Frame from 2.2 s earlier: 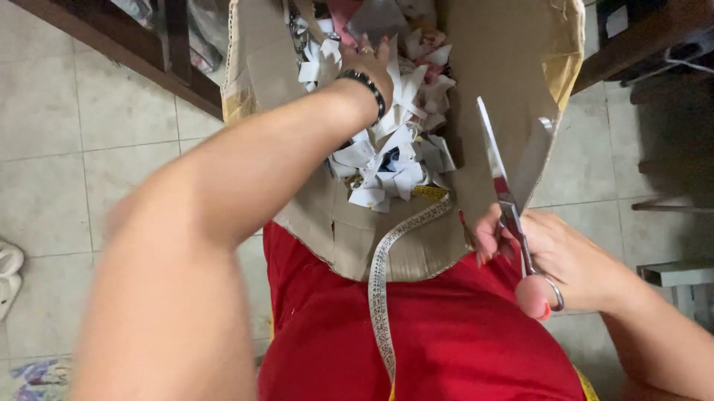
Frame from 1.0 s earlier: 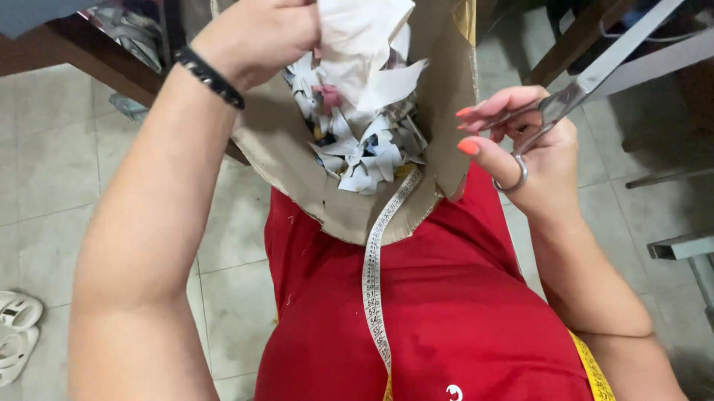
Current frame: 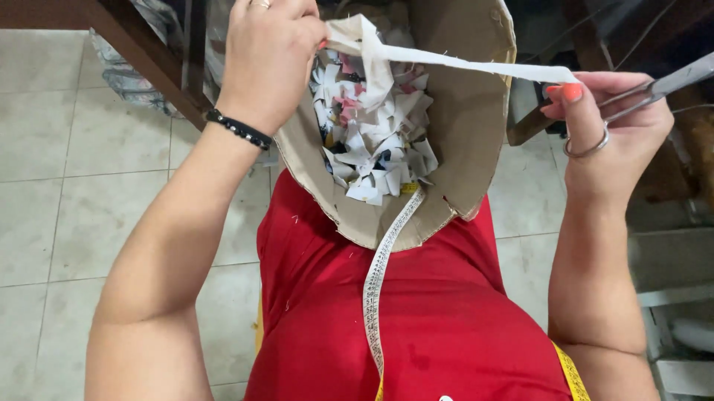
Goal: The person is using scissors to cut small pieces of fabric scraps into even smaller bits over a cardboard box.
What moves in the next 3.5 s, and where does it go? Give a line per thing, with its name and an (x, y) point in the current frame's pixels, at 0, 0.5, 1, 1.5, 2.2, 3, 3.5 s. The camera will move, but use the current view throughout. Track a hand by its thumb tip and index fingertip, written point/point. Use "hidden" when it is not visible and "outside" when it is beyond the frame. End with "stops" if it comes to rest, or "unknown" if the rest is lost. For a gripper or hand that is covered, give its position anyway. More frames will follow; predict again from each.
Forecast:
metal scissors: (660, 87) (645, 90) (628, 94) (611, 97) (549, 130) (443, 180) (445, 180)
long white fabric strip: (385, 56) (508, 74) (490, 95) (461, 137) (429, 153) (402, 150) (408, 147)
left hand: (308, 31)/(321, 32) (414, 116)/(408, 101) (328, 75)/(321, 77) (445, 152)/(465, 115) (412, 147)/(419, 147) (392, 143)/(403, 151) (392, 147)/(405, 152)

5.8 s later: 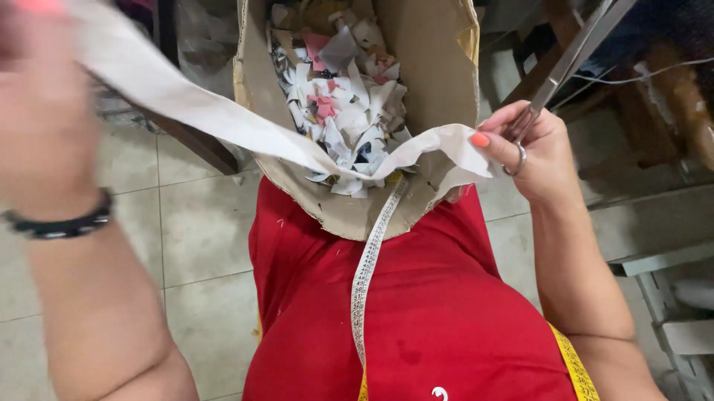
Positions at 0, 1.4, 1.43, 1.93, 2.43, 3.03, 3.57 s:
metal scissors: (540, 100) (639, 69) (621, 65) hidden hidden (513, 10) (535, 8)
long white fabric strip: (268, 136) (308, 103) (295, 91) (365, 69) (461, 38) outside (494, 61)
right hand: (474, 137)/(486, 129) (554, 79)/(583, 75) (541, 83)/(571, 68) unknown

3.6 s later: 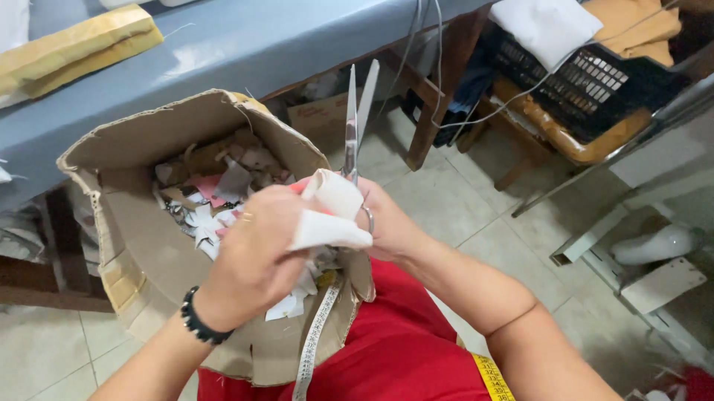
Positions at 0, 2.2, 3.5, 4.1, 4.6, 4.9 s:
metal scissors: (351, 150) (426, 186) (324, 312) (317, 331) (316, 303) (316, 314)
small white fabric strip: hidden (296, 192) (250, 250) (216, 261) (239, 276) (253, 275)
left hand: (308, 236)/(328, 218) (294, 210)/(284, 204) (247, 243)/(233, 258) (209, 267)/(227, 270) (218, 285)/(219, 276) (243, 313)/(275, 259)
right hand: (318, 216)/(300, 195) (435, 191)/(416, 176) (392, 312)/(346, 366) (363, 366)/(341, 372) (333, 333)/(341, 344) (359, 380)/(356, 350)

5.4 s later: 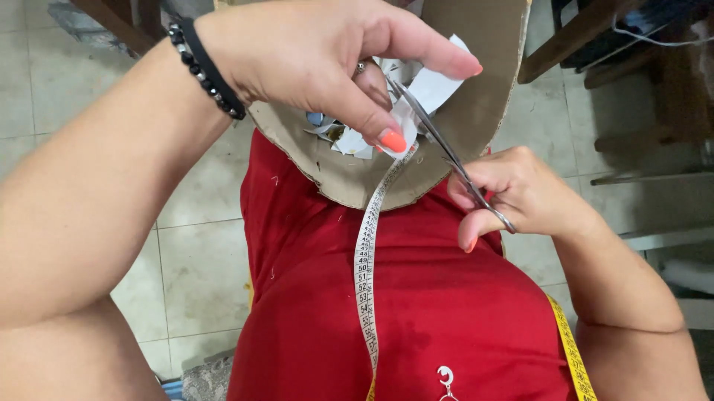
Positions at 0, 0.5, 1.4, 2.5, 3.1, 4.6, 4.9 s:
metal scissors: (452, 158) (555, 130) (452, 151) (569, 145) (517, 25) (438, 131) (439, 137)
wide white fabric piece: hidden hidden hidden (395, 5) (397, 62) (372, 65) (355, 65)
left hand: (396, 143)/(474, 76) (357, 45)/(360, 47) (444, 91)/(432, 103) (371, 1)/(380, 19) (391, 17)/(407, 12) outside/(302, 32) (384, 42)/(375, 41)
right hand: (460, 243)/(480, 207) (545, 220)/(527, 196) (461, 221)/(435, 192) (589, 222)/(499, 179) (424, 59)/(450, 65) (412, 205)/(436, 183) (420, 210)/(450, 194)

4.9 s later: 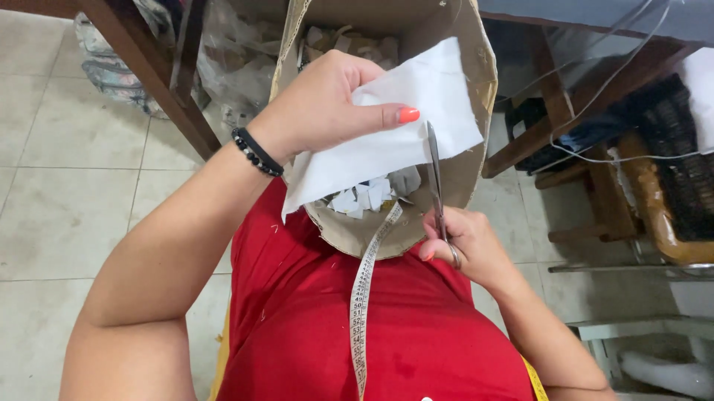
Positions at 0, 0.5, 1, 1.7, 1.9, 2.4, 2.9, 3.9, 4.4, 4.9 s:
metal scissors: (436, 195) (435, 200) (435, 201) (430, 208) (430, 204) (445, 204) (431, 206) (424, 209) (420, 211) (434, 199)
wide white fabric piece: (390, 131) (391, 159) (380, 174) (388, 185) (378, 197) (393, 138) (394, 169) (380, 193) (374, 203) (368, 192)
left hand: (415, 119)/(405, 119) (421, 141)/(419, 142) (420, 149)/(412, 156) (424, 180)/(455, 79) (419, 193)/(420, 180) (387, 146)/(424, 102) (394, 175)/(408, 154) (395, 177)/(403, 177) (397, 190)/(405, 191) (388, 174)/(401, 172)
right hand: (420, 250)/(442, 243) (437, 262)/(429, 239) (437, 260)/(433, 242) (426, 279)/(433, 254) (439, 281)/(432, 254) (474, 270)/(436, 261) (434, 262)/(425, 248) (424, 272)/(424, 254) (420, 276)/(422, 255) (420, 258)/(430, 254)

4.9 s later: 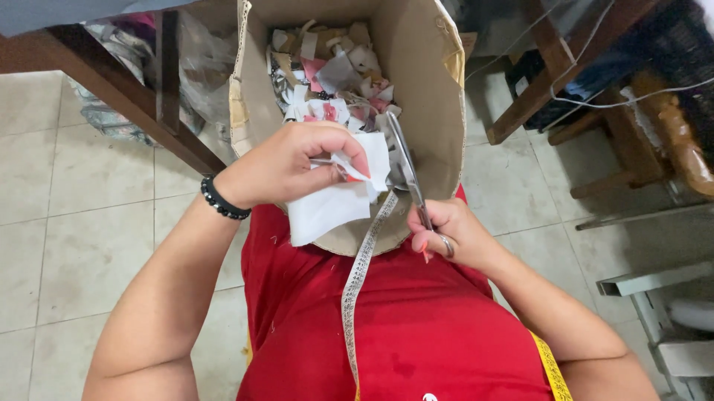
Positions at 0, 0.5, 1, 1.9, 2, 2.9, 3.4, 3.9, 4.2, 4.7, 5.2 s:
metal scissors: (415, 187) (460, 136) (487, 119) (476, 139) (479, 136) (396, 185) (392, 203) (393, 188) (395, 186) (400, 181) (394, 193)
wide white fabric piece: (338, 195) (375, 200) (403, 166) (396, 188) (393, 187) (382, 105) (375, 98) (362, 106) (375, 125) (373, 141) (369, 144)
left hand: (355, 173)/(367, 168) (393, 161)/(386, 91) (391, 205)/(357, 151) (383, 182)/(382, 182) (376, 185)/(352, 164) (368, 151)/(361, 90) (365, 151)/(352, 84) (365, 158)/(348, 88) (369, 171)/(356, 101) (379, 192)/(366, 113) (376, 189)/(357, 110)
right hand: (408, 251)/(422, 243) (394, 189)/(405, 185) (420, 147)/(436, 147) (416, 188)/(422, 171) (415, 173)/(431, 167) (391, 256)/(399, 228) (391, 271)/(384, 237) (380, 250)/(405, 237) (390, 252)/(403, 229) (398, 248)/(405, 227) (394, 257)/(401, 239)

